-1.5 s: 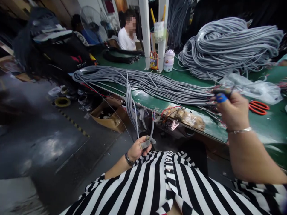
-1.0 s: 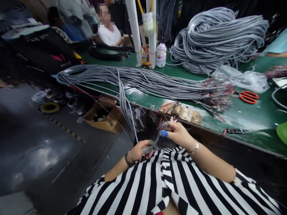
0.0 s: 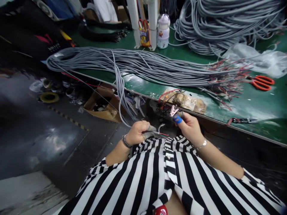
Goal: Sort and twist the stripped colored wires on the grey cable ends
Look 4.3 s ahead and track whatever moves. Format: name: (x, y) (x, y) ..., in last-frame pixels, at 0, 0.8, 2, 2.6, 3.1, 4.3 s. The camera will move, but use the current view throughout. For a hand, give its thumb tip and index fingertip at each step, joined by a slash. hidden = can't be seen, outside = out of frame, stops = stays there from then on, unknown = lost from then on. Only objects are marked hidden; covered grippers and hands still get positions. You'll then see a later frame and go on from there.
grey cable with stripped colored wires: (130, 127) (139, 124) (139, 121) (141, 124) (143, 121) (143, 121)
left hand: (155, 135)/(156, 132) (154, 127)/(156, 128) (165, 117)/(164, 116) (166, 132)/(165, 130) (167, 132)/(166, 132) (170, 118)/(168, 118)
right hand: (173, 119)/(175, 125) (174, 128)/(170, 121) (178, 107)/(174, 115) (182, 116)/(184, 118) (176, 130)/(170, 129) (178, 105)/(174, 114)

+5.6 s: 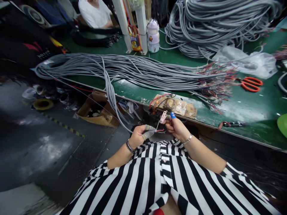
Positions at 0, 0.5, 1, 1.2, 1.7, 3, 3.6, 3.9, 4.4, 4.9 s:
grey cable with stripped colored wires: hidden hidden hidden hidden hidden (143, 120) (123, 139) (125, 139) (131, 126) (131, 129)
left hand: (154, 132)/(155, 131) (157, 126)/(157, 124) (160, 128)/(160, 127) (158, 130)/(158, 128) (150, 133)/(152, 129) (176, 149)/(177, 147) (138, 141)/(141, 145) (142, 143)/(141, 147) (141, 130)/(143, 134) (143, 132)/(148, 136)
right hand: (171, 112)/(165, 122) (168, 113)/(167, 119) (168, 110)/(161, 117) (170, 111)/(164, 119) (175, 115)/(169, 126) (161, 125)/(164, 128) (158, 136)/(154, 126) (153, 133)/(152, 133) (165, 132)/(166, 136) (154, 135)/(149, 126)

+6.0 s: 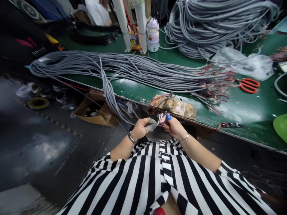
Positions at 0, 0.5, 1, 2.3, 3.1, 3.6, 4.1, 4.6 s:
grey cable with stripped colored wires: hidden hidden hidden (143, 87) (134, 136) (120, 143) (125, 138) (118, 141)
left hand: (157, 126)/(156, 125) (161, 127)/(159, 127) (157, 135)/(156, 133) (161, 93)/(163, 90) (160, 141)/(160, 143) (145, 141)/(144, 141) (149, 136)/(148, 138) (144, 133)/(143, 134)
right hand: (167, 113)/(164, 121) (166, 112)/(162, 119) (168, 116)/(163, 123) (166, 124)/(166, 129) (160, 128)/(161, 132) (156, 134)/(151, 129) (154, 135)/(153, 136) (160, 131)/(165, 136)

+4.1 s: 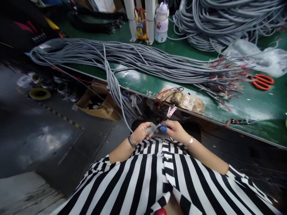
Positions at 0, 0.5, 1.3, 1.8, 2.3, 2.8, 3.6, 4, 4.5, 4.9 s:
grey cable with stripped colored wires: (130, 130) (124, 133) (128, 134) (128, 136) (131, 133) (130, 130) (131, 134) (134, 132) (126, 134) (127, 132)
left hand: (156, 129)/(154, 132) (151, 126)/(149, 127) (152, 129)/(150, 129) (156, 133)/(152, 132) (153, 132)/(151, 132) (149, 128)/(148, 129) (156, 134)/(153, 134) (154, 136)/(155, 142) (152, 132)/(153, 131) (155, 136)/(156, 134)
right hand: (161, 129)/(159, 129) (166, 125)/(171, 130) (164, 129)/(161, 130) (155, 130)/(156, 123) (158, 130)/(158, 127) (162, 130)/(161, 125) (160, 130)/(159, 122) (164, 134)/(163, 136) (163, 131)/(162, 134) (165, 134)/(157, 133)

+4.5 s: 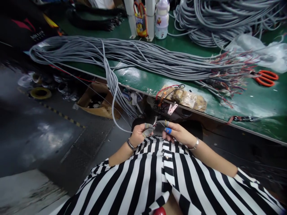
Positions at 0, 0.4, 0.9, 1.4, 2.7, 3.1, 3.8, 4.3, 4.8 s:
grey cable with stripped colored wires: (126, 131) (128, 130) (129, 129) (129, 130) (133, 118) (136, 117) (136, 121) (132, 124) (147, 124)
left hand: (153, 130)/(154, 129) (156, 134)/(157, 132) (158, 136)/(157, 134) (150, 135)/(151, 136) (161, 119)/(162, 117) (167, 117)/(166, 116) (164, 124)/(164, 125) (157, 129)/(160, 127) (163, 81)/(165, 72)
right hand: (164, 129)/(163, 132) (166, 131)/(158, 131) (165, 129)/(161, 130) (168, 120)/(169, 123) (181, 107)/(175, 117) (178, 103)/(174, 112) (181, 105)/(175, 114) (178, 109)/(174, 116) (175, 114)/(174, 119)

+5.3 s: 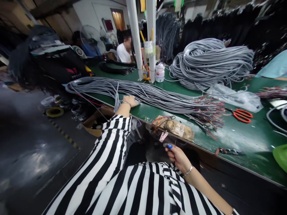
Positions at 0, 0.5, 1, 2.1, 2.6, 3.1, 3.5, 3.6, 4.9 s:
grey cable with stripped colored wires: (134, 102) (147, 89) (149, 102) (121, 156) (122, 153) (125, 145) (125, 152) (126, 152) (131, 148)
left hand: (139, 104)/(134, 101) (152, 88)/(150, 90) (166, 99)/(163, 100) (137, 161)/(139, 165) (145, 155)/(146, 159) (136, 143)/(140, 147) (143, 151)/(143, 155) (144, 151)/(144, 156) (151, 165)/(151, 165)
right hand: (168, 145)/(168, 148) (164, 144)/(166, 148) (162, 146)/(162, 148) (154, 154)/(152, 142) (150, 149)/(153, 150) (150, 149)/(151, 148) (141, 150)/(144, 146) (142, 150)/(146, 149) (154, 149)/(159, 154)

